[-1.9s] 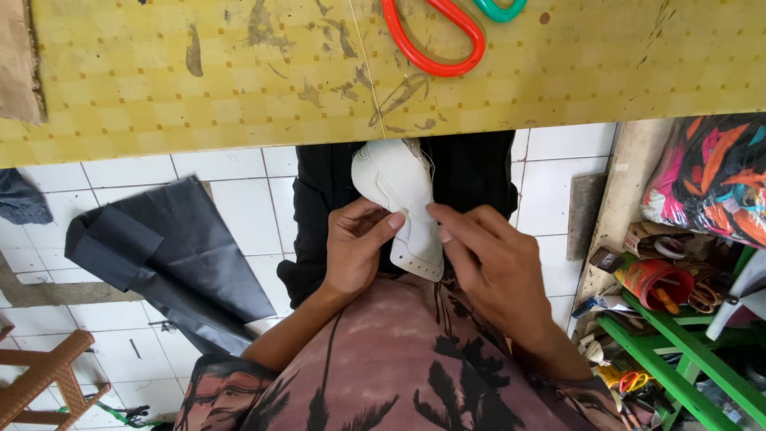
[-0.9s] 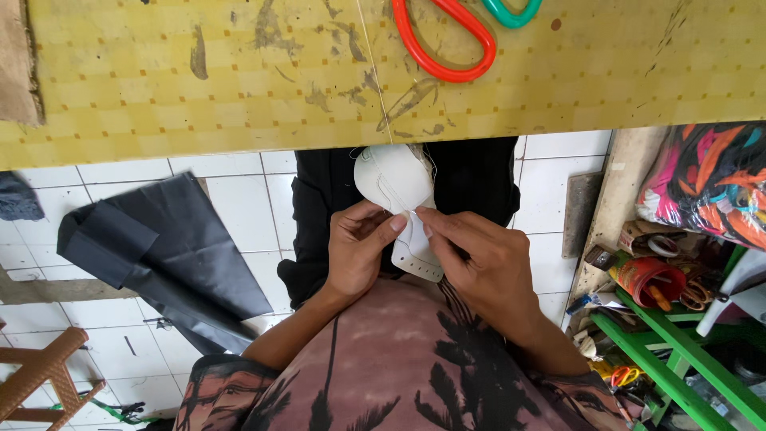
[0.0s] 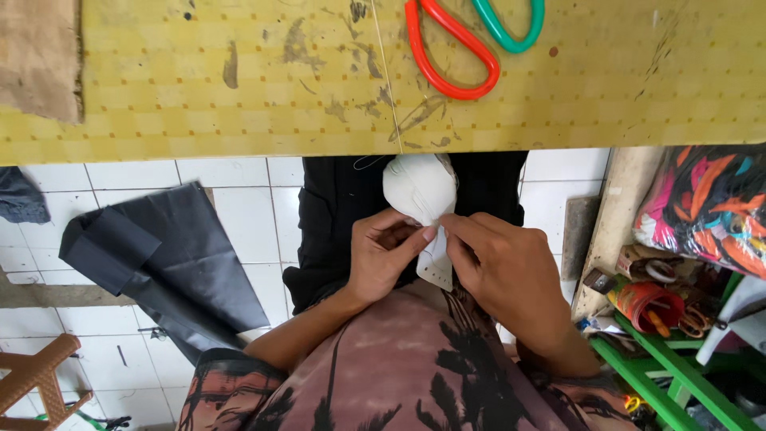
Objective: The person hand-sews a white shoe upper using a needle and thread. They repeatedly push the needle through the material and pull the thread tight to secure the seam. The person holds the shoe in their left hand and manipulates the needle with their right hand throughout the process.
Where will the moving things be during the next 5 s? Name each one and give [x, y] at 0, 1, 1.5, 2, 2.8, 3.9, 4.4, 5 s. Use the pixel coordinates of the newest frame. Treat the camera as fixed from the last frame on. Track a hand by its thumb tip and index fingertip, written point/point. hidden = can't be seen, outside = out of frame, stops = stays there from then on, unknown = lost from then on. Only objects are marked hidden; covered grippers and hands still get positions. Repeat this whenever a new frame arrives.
white shoe upper: [421, 204] [381, 185] outside outside outside outside outside outside
left hand: [438, 232]/[433, 215] [465, 248]/[423, 250] outside outside outside outside outside outside
right hand: [452, 227]/[439, 227] [475, 245]/[465, 232] outside outside outside outside outside outside

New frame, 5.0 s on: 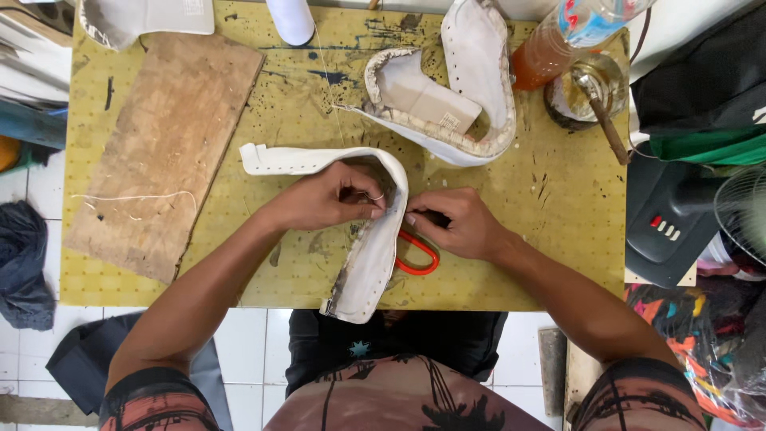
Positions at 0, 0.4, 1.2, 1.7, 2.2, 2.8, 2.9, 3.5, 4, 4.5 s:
white shoe upper: [383, 192] [381, 191] [379, 190] [376, 188] [376, 186] [362, 217] [361, 222] [356, 225] [358, 227] [348, 229]
sewing needle with white thread: [378, 200] [377, 193] hidden hidden [383, 193] [367, 237] [363, 248] [360, 251] [359, 254] [368, 262]
left hand: [384, 215]/[386, 213] [371, 206]/[372, 210] [388, 198]/[391, 199] [396, 199]/[397, 199] [397, 198]/[400, 194] [378, 249]/[383, 239] [376, 260]/[381, 248] [367, 258]/[372, 252] [364, 262]/[369, 256] [381, 268]/[365, 256]
right hand: [406, 216]/[404, 212] [408, 219]/[402, 214] [404, 219]/[401, 214] [402, 217]/[403, 212] [402, 215]/[405, 209] [395, 254]/[394, 252] [395, 261]/[394, 257] [388, 256]/[384, 258] [385, 259]/[384, 258] [381, 259]/[375, 257]

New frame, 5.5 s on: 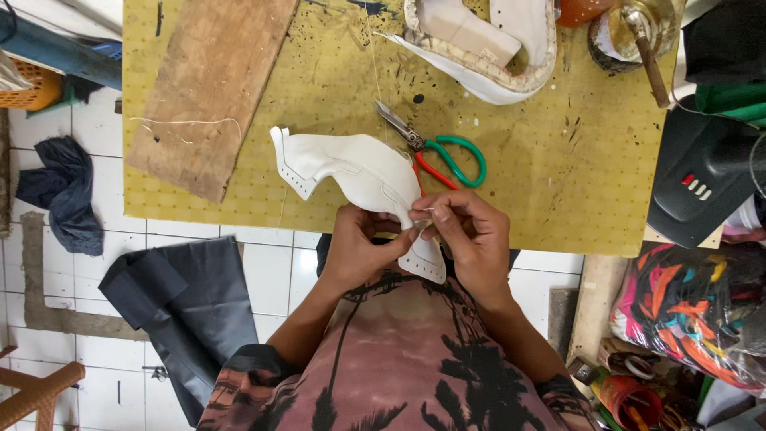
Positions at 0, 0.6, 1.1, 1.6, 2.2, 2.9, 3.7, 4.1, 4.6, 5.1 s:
white shoe upper: [373, 186] [360, 187] [351, 196] [363, 237] [393, 214] [381, 217] [381, 210] [398, 219] [422, 228] [411, 237]
sewing needle with white thread: [424, 212] [426, 213] [396, 208] hidden hidden [412, 247] [420, 229] [442, 256] [456, 271] [443, 277]
left hand: [415, 233]/[404, 221] [392, 229]/[386, 221] [385, 241]/[377, 233] [381, 272]/[383, 230] [332, 253]/[354, 176] [398, 261]/[387, 223] [412, 254]/[399, 244] [414, 260]/[402, 253] [428, 270]/[420, 254] [412, 274]/[407, 252]
right hand: [437, 206]/[431, 215] [430, 238]/[421, 234] [407, 205]/[397, 214] [528, 181]/[526, 162] [433, 221]/[432, 178] [428, 227]/[422, 231] [430, 227]/[418, 228] [444, 263]/[446, 265] [455, 276]/[464, 267] [451, 273]/[450, 277]

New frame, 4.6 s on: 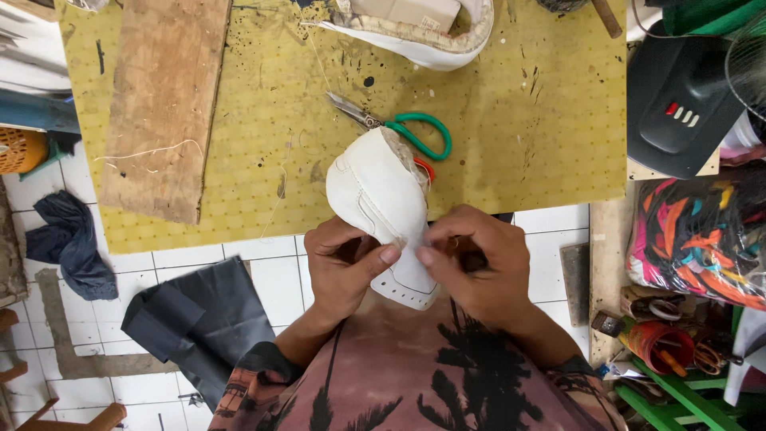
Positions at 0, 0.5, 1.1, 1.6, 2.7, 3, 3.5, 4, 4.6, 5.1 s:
white shoe upper: [385, 210] [374, 221] [376, 226] [377, 222] [345, 204] [343, 201] [337, 199] [338, 199] [340, 198] [340, 191]
sewing needle with white thread: [421, 245] [405, 254] [396, 257] [396, 249] [374, 230] [368, 224] [361, 223] [362, 223] [365, 222] [372, 221]
left hand: [399, 250]/[388, 236] [388, 258]/[379, 237] [382, 246]/[380, 226] [383, 243]/[380, 225] [368, 236]/[350, 230] [371, 240]/[356, 220] [365, 237]/[352, 221] [367, 236]/[352, 220] [370, 236]/[355, 223] [374, 229]/[360, 223]
right hand: [422, 250]/[429, 240] [412, 248]/[413, 253] [406, 252]/[398, 256] [406, 242]/[400, 249] [423, 231]/[403, 182] [391, 236]/[373, 223] [389, 233]/[369, 219] [388, 233]/[368, 218] [395, 232]/[371, 218] [399, 234]/[376, 218]

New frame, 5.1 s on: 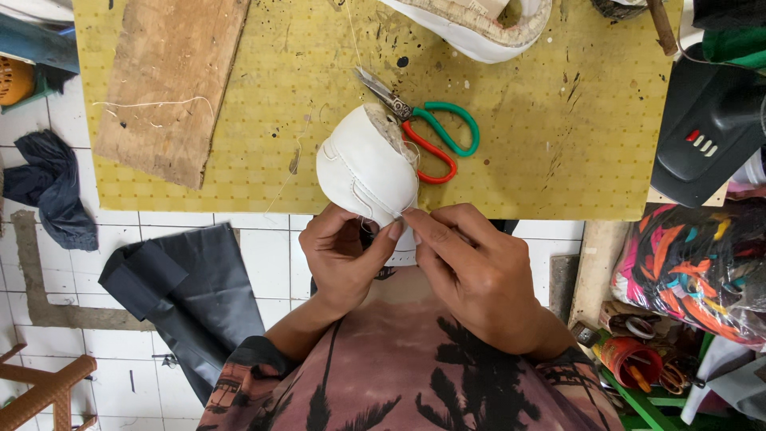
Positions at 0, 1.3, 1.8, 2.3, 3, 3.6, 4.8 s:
white shoe upper: [369, 177] [365, 182] [358, 185] [347, 184] [344, 190] [337, 183] [342, 191]
sewing needle with white thread: [401, 214] hidden hidden hidden hidden [394, 221] [378, 197]
left hand: [397, 222]/[384, 214] [359, 217]/[356, 195] [380, 209]/[381, 196] [374, 210]/[371, 199] [370, 224]/[351, 186] [353, 229]/[341, 207] [356, 216]/[315, 173]
right hand: [426, 231]/[406, 212] [417, 213]/[413, 210] [404, 209]/[408, 209] [396, 208]/[395, 203] [392, 206]/[389, 218] [413, 224]/[408, 234] [400, 201]/[379, 201]

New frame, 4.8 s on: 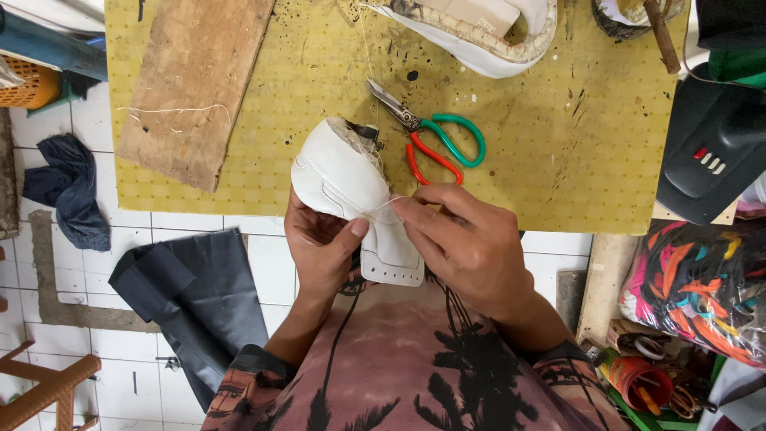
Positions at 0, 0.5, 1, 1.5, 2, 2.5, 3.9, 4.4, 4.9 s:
white shoe upper: [353, 198] [355, 190] [359, 203] [378, 210] [361, 198] [370, 212] [387, 227] [387, 230] [387, 219]
sewing needle with white thread: [388, 204] [392, 202] [348, 211] [312, 218] [350, 224] [406, 232] [408, 243] [407, 244] [407, 233]
left hand: [366, 222]/[327, 180] [376, 214]/[341, 175] [364, 233]/[342, 194] [291, 219]/[311, 216] [392, 243]/[378, 216] [375, 249]/[364, 224] [383, 250]/[382, 229] [386, 247]/[386, 231] [360, 246]/[384, 221]
right hand: [409, 207]/[388, 207] [405, 193]/[400, 201] [508, 157]/[495, 147] [412, 214]/[418, 182] [396, 214]/[397, 205] [419, 218]/[413, 228] [412, 234]/[410, 237] [410, 238]/[411, 241] [413, 224]/[410, 232]

